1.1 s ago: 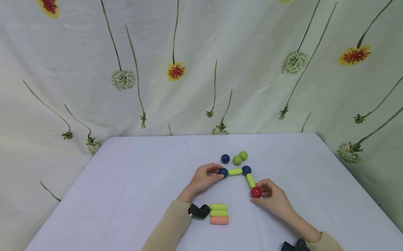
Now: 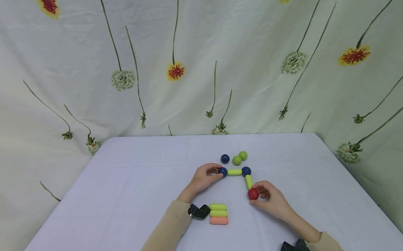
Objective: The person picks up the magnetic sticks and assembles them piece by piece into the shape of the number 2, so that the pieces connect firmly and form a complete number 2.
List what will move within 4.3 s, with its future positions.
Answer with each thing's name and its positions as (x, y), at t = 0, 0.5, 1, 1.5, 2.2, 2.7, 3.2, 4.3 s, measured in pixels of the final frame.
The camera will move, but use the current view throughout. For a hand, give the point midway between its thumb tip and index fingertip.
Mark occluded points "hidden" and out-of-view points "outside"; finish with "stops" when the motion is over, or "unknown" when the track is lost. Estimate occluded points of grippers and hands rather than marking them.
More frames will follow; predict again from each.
lime green magnetic stick: (219, 206) (219, 206) (219, 206) (219, 206) (219, 206) (220, 207) (220, 207) (226, 195)
left hand: (215, 170) (215, 170) (213, 171) (214, 180) (214, 199) (214, 203) (214, 205) (222, 194)

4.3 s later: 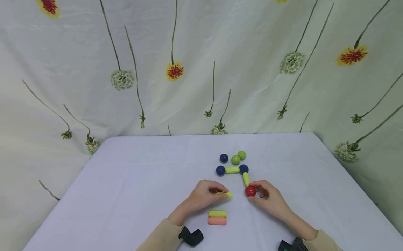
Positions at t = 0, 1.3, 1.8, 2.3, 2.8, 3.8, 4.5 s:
lime green magnetic stick: (225, 195) (236, 191) stops
left hand: (221, 194) (231, 191) (232, 191) (233, 191) (232, 192) (231, 192) (224, 185)

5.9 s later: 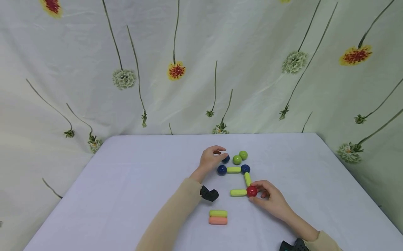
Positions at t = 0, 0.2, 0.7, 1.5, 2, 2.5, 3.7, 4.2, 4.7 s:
dark blue magnetic ball: (225, 158) (225, 158) (225, 158) (225, 158) (224, 157) (221, 159) (224, 184) (225, 192) (225, 192)
left hand: (218, 152) (219, 152) (219, 154) (218, 156) (217, 154) (214, 157) (217, 182) (219, 190) (219, 191)

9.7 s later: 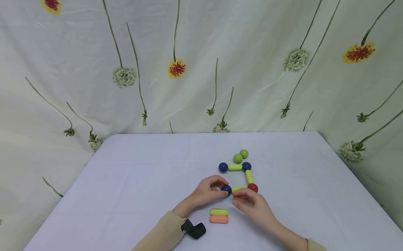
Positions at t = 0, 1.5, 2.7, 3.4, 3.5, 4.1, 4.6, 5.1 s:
lime green magnetic stick: (219, 212) (222, 211) (232, 208) (233, 205) (234, 204) (234, 202) (231, 203) (228, 203)
right hand: (225, 198) (217, 211) (226, 207) (228, 204) (229, 204) (228, 201) (225, 201) (221, 203)

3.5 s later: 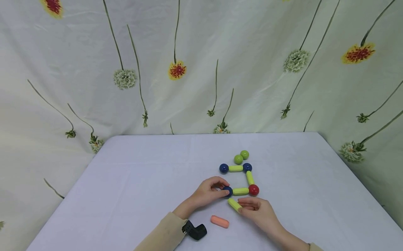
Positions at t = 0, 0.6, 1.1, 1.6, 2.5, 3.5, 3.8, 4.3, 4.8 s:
right hand: (230, 205) (229, 202) (226, 202) (222, 204) (227, 201) (245, 158) (246, 152) (241, 149) (239, 150)

